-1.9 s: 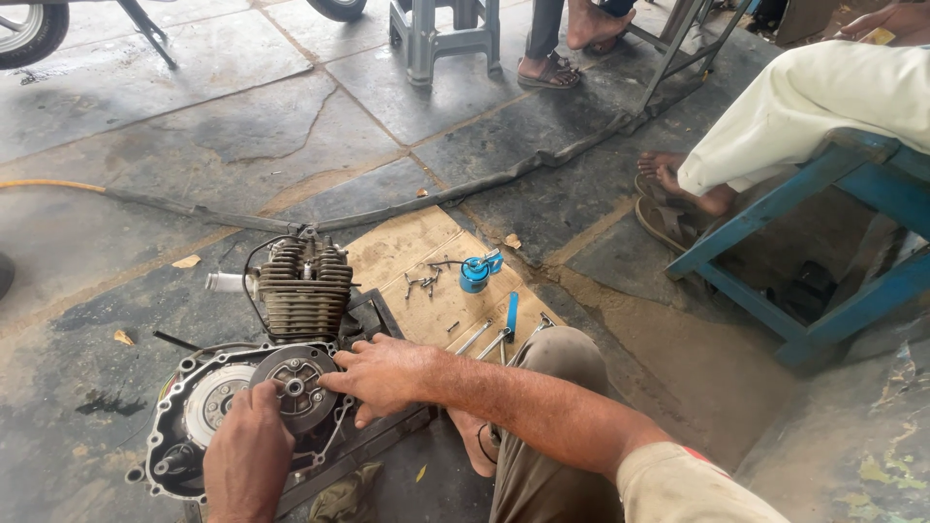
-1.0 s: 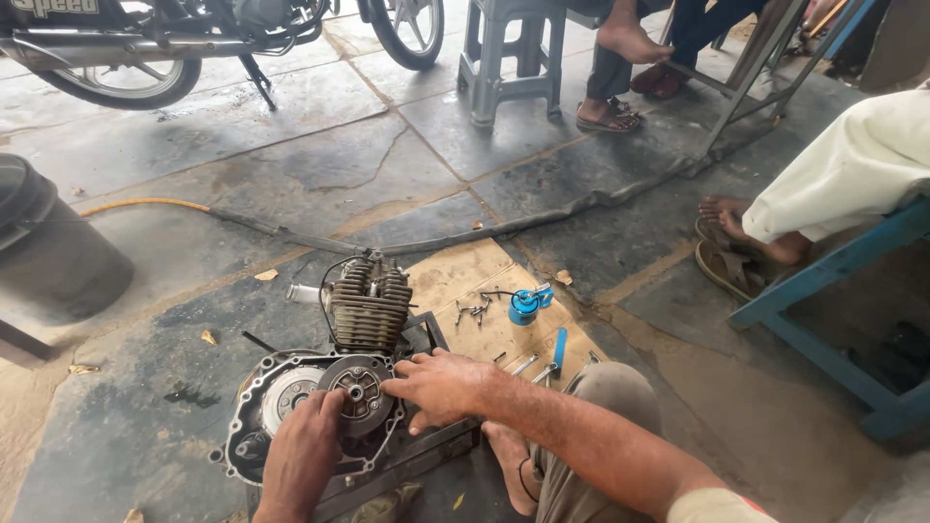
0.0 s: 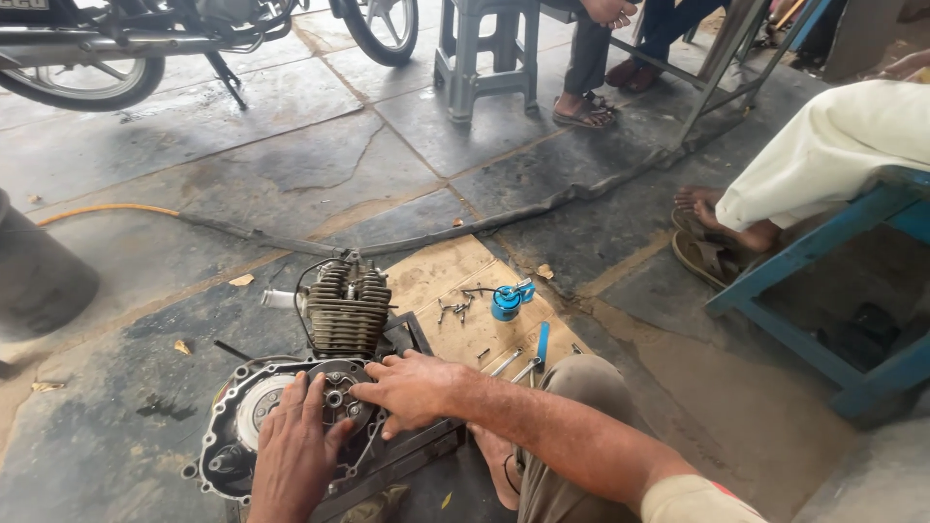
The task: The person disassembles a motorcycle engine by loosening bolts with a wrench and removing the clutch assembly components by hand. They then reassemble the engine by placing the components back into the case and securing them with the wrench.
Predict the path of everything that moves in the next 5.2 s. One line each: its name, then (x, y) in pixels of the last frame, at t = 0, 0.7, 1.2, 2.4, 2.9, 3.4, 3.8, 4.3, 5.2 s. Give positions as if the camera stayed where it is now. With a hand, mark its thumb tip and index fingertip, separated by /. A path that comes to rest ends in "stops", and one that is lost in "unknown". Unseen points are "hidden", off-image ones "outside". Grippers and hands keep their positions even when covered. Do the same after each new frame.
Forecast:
left hand: (345, 423)/(318, 375) (363, 444)/(343, 381) (401, 450)/(399, 370) (408, 439)/(394, 351) (417, 459)/(414, 366) (425, 461)/(412, 368) (419, 464)/(413, 373) (375, 456)/(339, 370) unknown
right hand: (389, 442)/(352, 391) (392, 455)/(346, 396) (398, 450)/(357, 392) (413, 370)/(386, 316) (414, 371)/(384, 319) (413, 377)/(384, 321) (413, 378)/(384, 322) (409, 391)/(375, 336) (386, 398)/(364, 379)

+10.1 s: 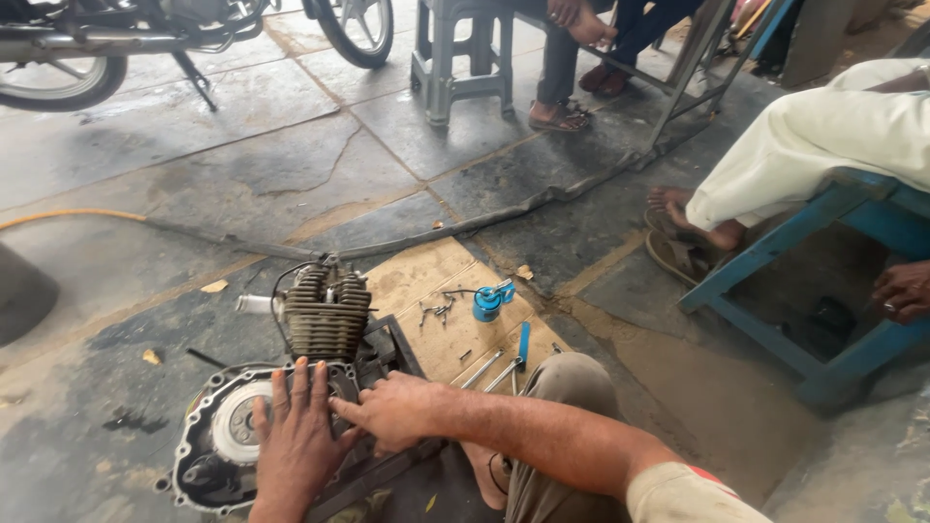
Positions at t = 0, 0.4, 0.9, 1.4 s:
round dark metal clutch drum: (318, 402) (292, 416) (300, 416) (300, 416)
left hand: (363, 428)/(316, 363) (352, 479)/(307, 398) (277, 418)/(306, 386) (388, 508)/(398, 406)
right hand: (380, 461)/(332, 401) (377, 438)/(346, 403) (300, 449)/(306, 413) (372, 321)/(369, 284)

